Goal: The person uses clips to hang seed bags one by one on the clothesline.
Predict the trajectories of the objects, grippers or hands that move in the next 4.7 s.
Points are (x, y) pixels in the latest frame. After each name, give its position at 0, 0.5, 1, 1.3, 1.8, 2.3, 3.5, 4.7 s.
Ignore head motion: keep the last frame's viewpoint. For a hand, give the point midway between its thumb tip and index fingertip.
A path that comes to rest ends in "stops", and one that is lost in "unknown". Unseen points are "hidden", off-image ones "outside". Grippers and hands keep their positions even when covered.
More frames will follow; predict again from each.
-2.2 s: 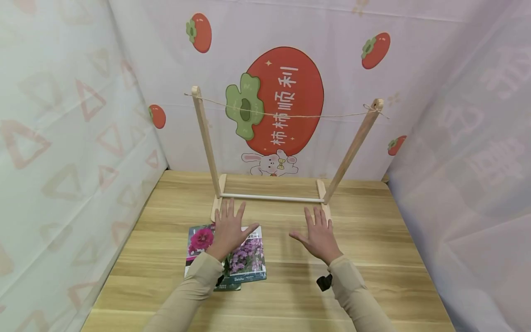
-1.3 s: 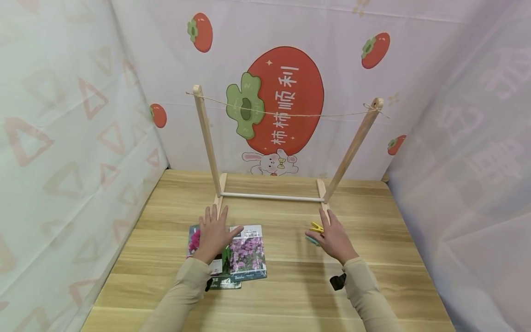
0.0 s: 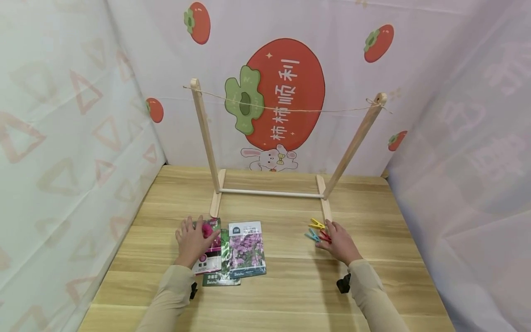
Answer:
red clothespin: (324, 236) (324, 236) (325, 236) (326, 237) (329, 238) (328, 237) (330, 235) (334, 228)
left hand: (208, 225) (201, 227) (198, 230) (198, 231) (198, 233) (197, 240) (187, 232) (186, 222)
right hand: (322, 234) (325, 236) (324, 235) (324, 240) (328, 243) (326, 241) (325, 239) (329, 230)

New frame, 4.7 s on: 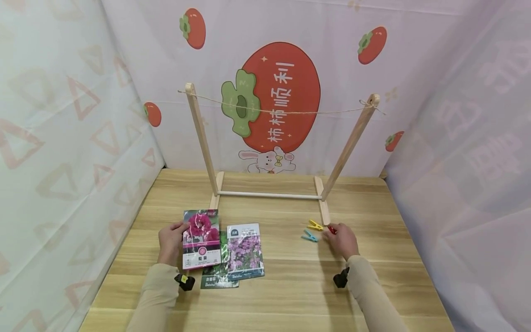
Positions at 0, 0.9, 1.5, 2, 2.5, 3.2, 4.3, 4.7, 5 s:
magenta flower seed packet: (202, 239) (206, 227) (206, 221) (207, 217) (208, 211) (206, 202) (206, 182) (208, 176) (210, 170)
red clothespin: (331, 229) (331, 219) (332, 214) (332, 206) (329, 195) (319, 183) (299, 168) (294, 160) (292, 153)
left hand: (184, 224) (188, 211) (189, 205) (190, 201) (190, 196) (187, 187) (185, 169) (187, 160) (190, 154)
right hand: (327, 231) (327, 220) (326, 213) (324, 205) (322, 194) (314, 183) (298, 165) (294, 155) (292, 149)

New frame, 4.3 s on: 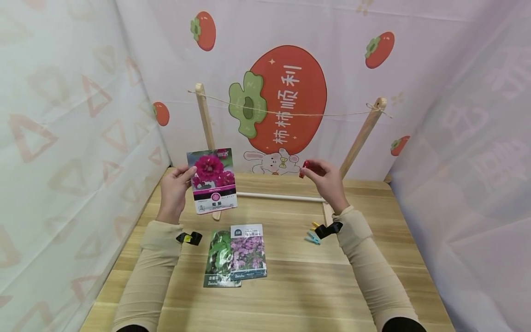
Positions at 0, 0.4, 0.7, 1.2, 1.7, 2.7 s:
magenta flower seed packet: (212, 181) (214, 175) (217, 170) (222, 160) (226, 151) (240, 144)
red clothespin: (304, 169) (300, 161) (298, 154) (293, 142) (283, 124) (260, 102)
left hand: (193, 167) (195, 159) (197, 153) (203, 143) (207, 134) (222, 125)
right hand: (304, 166) (300, 156) (299, 150) (294, 138) (286, 117) (263, 89)

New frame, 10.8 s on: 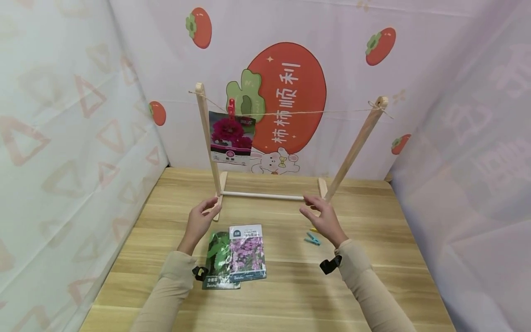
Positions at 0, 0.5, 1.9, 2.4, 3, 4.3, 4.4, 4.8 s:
left hand: (218, 203) (218, 209) (218, 228) (215, 235) (214, 238) (210, 240) (209, 240) (208, 233)
right hand: (302, 203) (304, 214) (309, 238) (309, 240) stops

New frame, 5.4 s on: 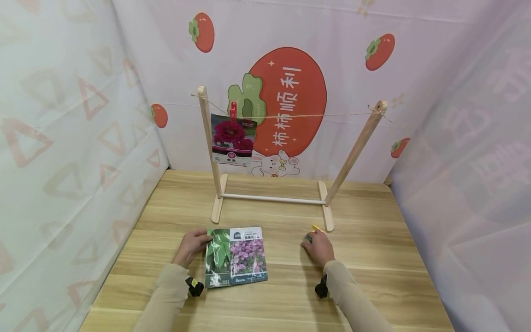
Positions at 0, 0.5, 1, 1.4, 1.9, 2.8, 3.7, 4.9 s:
green leaf seed packet: (222, 257) (215, 253) (205, 241) (211, 236) (215, 229) (221, 220) (224, 212) (230, 194)
light blue clothespin: (309, 238) (310, 239) (313, 233) (313, 230) (314, 227) (315, 215) (320, 194) (323, 173)
left hand: (209, 237) (202, 234) (191, 222) (195, 217) (200, 209) (204, 200) (207, 192) (212, 174)
right hand: (304, 242) (306, 243) (308, 235) (309, 232) (311, 229) (310, 217) (318, 195) (322, 174)

